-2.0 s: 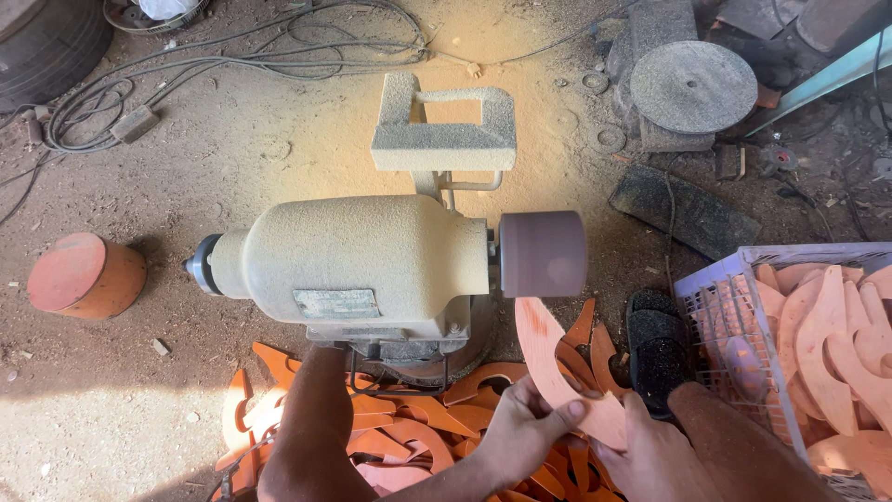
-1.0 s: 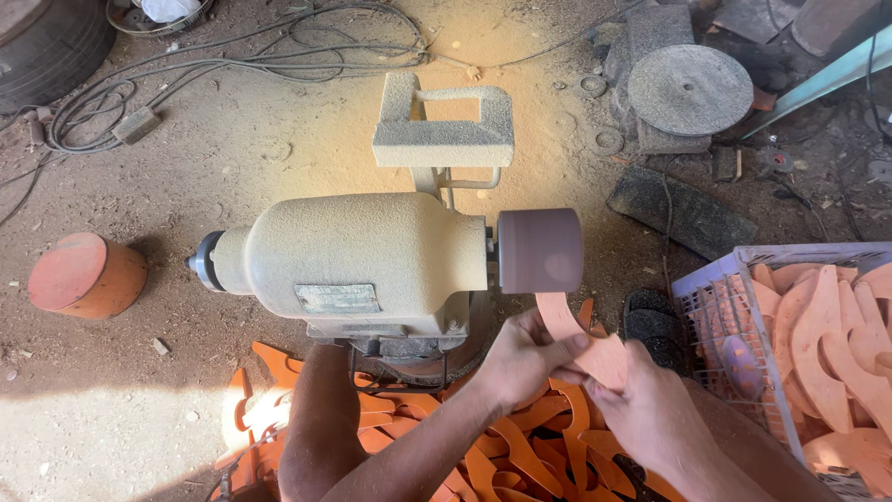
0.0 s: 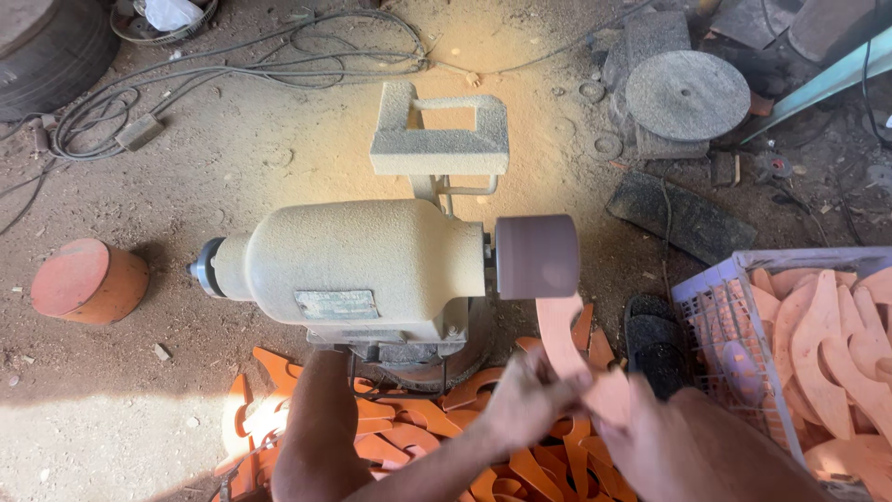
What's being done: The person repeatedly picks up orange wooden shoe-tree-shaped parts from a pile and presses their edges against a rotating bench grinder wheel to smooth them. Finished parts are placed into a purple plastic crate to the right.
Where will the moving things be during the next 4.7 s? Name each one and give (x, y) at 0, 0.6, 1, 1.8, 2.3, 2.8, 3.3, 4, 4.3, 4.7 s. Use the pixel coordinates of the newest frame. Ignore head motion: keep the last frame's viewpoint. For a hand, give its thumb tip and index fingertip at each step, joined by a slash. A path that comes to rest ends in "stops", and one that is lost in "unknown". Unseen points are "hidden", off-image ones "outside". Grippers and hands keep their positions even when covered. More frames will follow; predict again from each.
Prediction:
curved orange wooden piece: (567, 363) (590, 373) (607, 381) (867, 330) (846, 353) stops
curved orange wooden piece: hidden hidden hidden (582, 408) (582, 408) (566, 393) (574, 414) (524, 339) (518, 305) (527, 326)
left hand: (586, 376)/(587, 374) (573, 434)/(570, 395) (567, 430)/(579, 374) (563, 417)/(575, 382) (549, 392)/(559, 368) (543, 371)/(557, 350) (556, 408)/(547, 340) (516, 375)/(517, 362) (535, 350)/(537, 337) (529, 375)/(523, 348)
right hand: (601, 415)/(628, 395) (583, 371)/(586, 352) (641, 336)/(618, 359) outside (862, 400)/outside (784, 390)/(808, 369) (568, 398)/(560, 398) (531, 360)/(521, 319) (535, 336)/(525, 317) (531, 360)/(518, 324)

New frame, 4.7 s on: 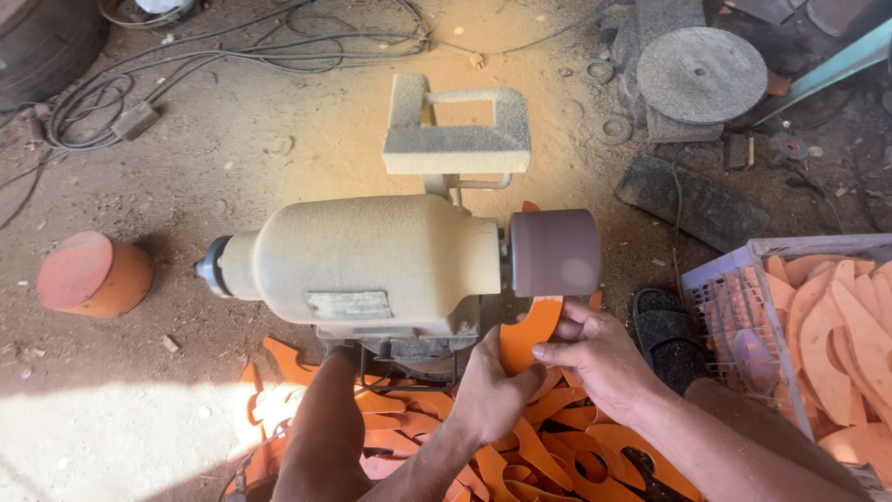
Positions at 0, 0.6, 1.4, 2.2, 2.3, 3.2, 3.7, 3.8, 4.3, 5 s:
curved orange wooden piece: (541, 321) (558, 360) (554, 359) (536, 298) (535, 300) (540, 299) (536, 300) (536, 299) (550, 300) (541, 300)
left hand: (541, 368)/(535, 340) (552, 425)/(551, 380) (544, 415)/(537, 377) (548, 343)/(542, 311) (551, 333)/(542, 302) (556, 341)/(557, 315) (553, 351)/(555, 331) (552, 367)/(554, 350) (566, 326)/(569, 291) (556, 356)/(559, 334)
right hand: (543, 353)/(529, 316) (541, 398)/(536, 369) (541, 392)/(536, 364) (580, 351)/(547, 286) (585, 340)/(553, 279) (588, 327)/(558, 271) (595, 342)/(559, 279) (590, 354)/(552, 290) (600, 321)/(571, 269) (590, 336)/(557, 291)

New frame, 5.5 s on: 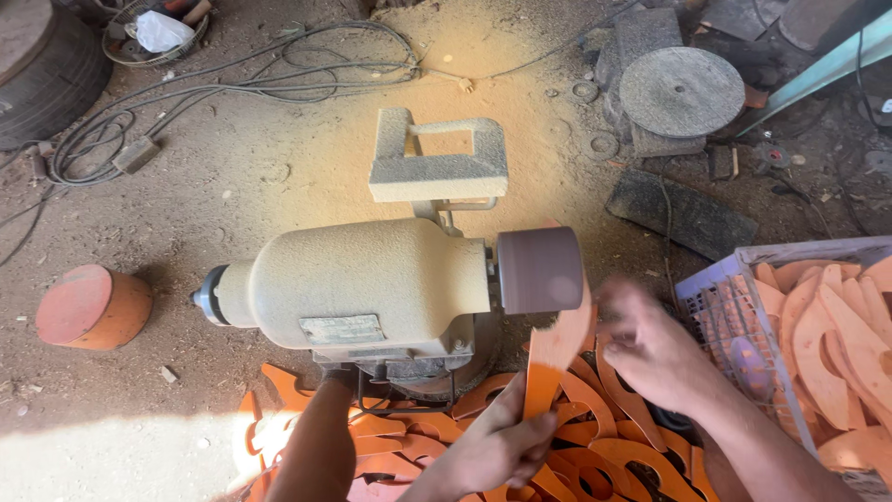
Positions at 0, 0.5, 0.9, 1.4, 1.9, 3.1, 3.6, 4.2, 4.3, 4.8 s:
curved orange wooden piece: (566, 335) (565, 449) (561, 377) (549, 364) (541, 394) (535, 349) (533, 363) (549, 357) (546, 350) (553, 349)
left hand: (550, 419)/(556, 387) (506, 356)/(490, 386) (548, 360)/(561, 352) (562, 355)/(567, 347) (556, 407)/(563, 401) (547, 337)/(554, 337) (537, 427)/(529, 412) (548, 407)/(542, 399) (550, 404)/(533, 389) (559, 406)/(540, 382)
right hand: (609, 352)/(612, 290) (616, 498)/(605, 449) (581, 421)/(590, 409) (548, 411)/(557, 352) (541, 462)/(549, 415) (535, 400)/(551, 371) (543, 431)/(556, 427) (552, 370)/(535, 345) (552, 367)/(536, 331) (558, 372)/(538, 323)

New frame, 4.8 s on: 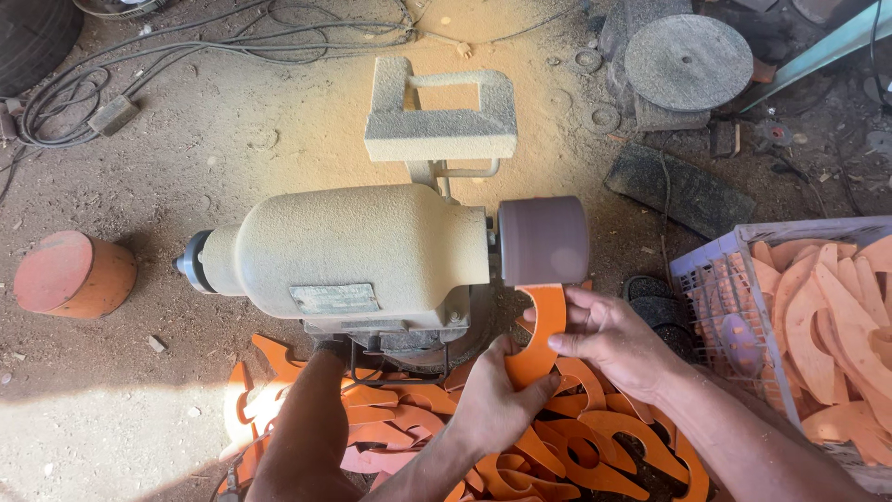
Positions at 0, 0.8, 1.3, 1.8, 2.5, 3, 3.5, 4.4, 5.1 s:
curved orange wooden piece: (549, 323) (545, 311) (549, 367) (551, 328) (553, 374) (544, 312) (526, 287) (537, 288) (568, 418)
left hand: (555, 380)/(535, 356) (555, 365)/(535, 347) (559, 429)/(541, 394) (554, 389)/(535, 372) (558, 440)/(540, 399) (537, 358)/(536, 357) (552, 312)/(545, 287) (555, 334)/(549, 305) (532, 422)/(528, 409)
right hand: (554, 346)/(535, 297) (555, 324)/(533, 287) (552, 390)/(550, 342) (561, 344)/(538, 301) (557, 402)/(546, 355) (595, 276)/(543, 281) (649, 202)/(544, 227) (658, 219)/(555, 254) (620, 417)/(609, 362)

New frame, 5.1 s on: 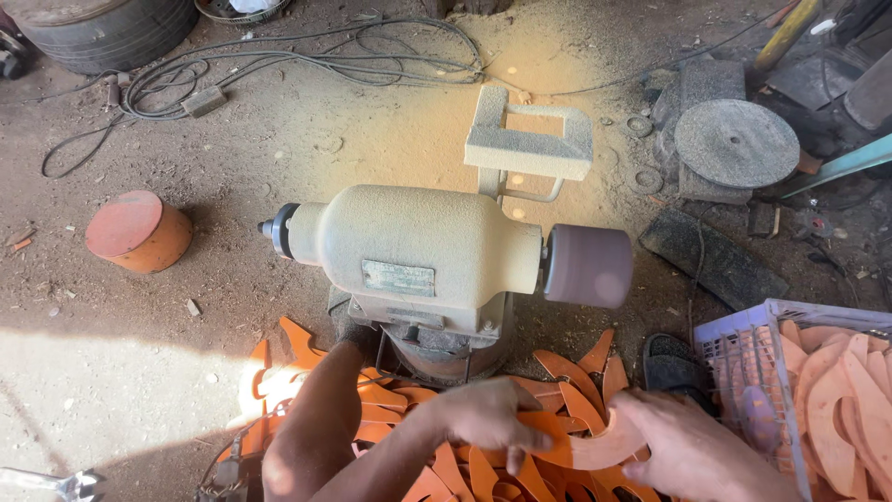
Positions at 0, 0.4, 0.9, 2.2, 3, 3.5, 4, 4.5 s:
curved orange wooden piece: (580, 452) (587, 400) (595, 325) (599, 324) (574, 374) (584, 383) (609, 403) (645, 399)
left hand: (546, 445)/(542, 435) (578, 395)/(585, 376) (598, 340)/(603, 325) (606, 342)/(616, 320) (592, 400)/(600, 377) (563, 432)/(562, 422) (561, 431)/(575, 397) (581, 425)/(587, 376)
right hand: (631, 463)/(627, 408) (593, 444)/(609, 421) (588, 359)/(588, 337) (584, 358)/(570, 340) (574, 426)/(575, 408) (590, 428)/(619, 391) (660, 356)/(623, 363) (663, 384)/(652, 366)

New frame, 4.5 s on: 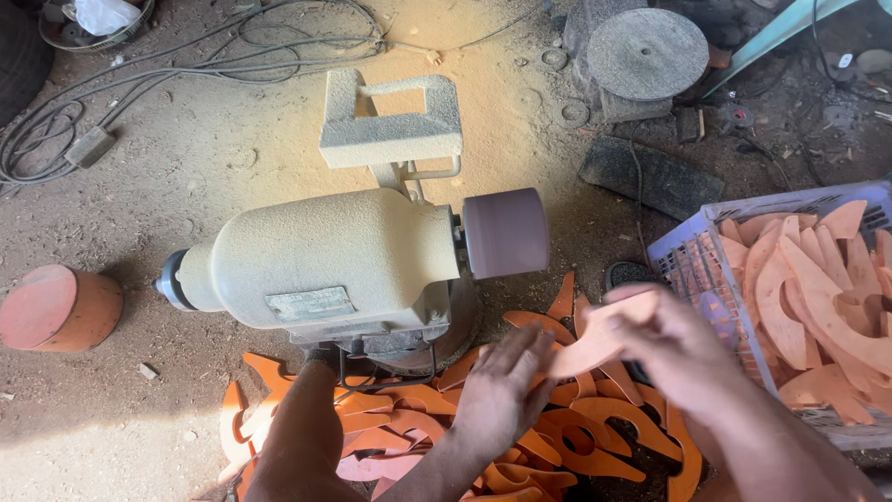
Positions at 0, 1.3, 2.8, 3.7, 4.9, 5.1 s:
curved orange wooden piece: (596, 343) (825, 323) hidden hidden hidden hidden
curved orange wooden piece: (464, 363) (496, 351) (511, 358) (500, 294) (508, 296) (512, 294)
left hand: (548, 381)/(542, 334) (500, 395)/(496, 391) (466, 400)/(498, 362) (525, 331)/(505, 300) (533, 358)/(529, 350) (527, 350)/(525, 346)
right hand: (615, 320)/(602, 305) (720, 331)/(755, 300) (511, 359)/(528, 386) (522, 319)/(511, 283) (530, 319)/(516, 280) (533, 309)/(519, 270)

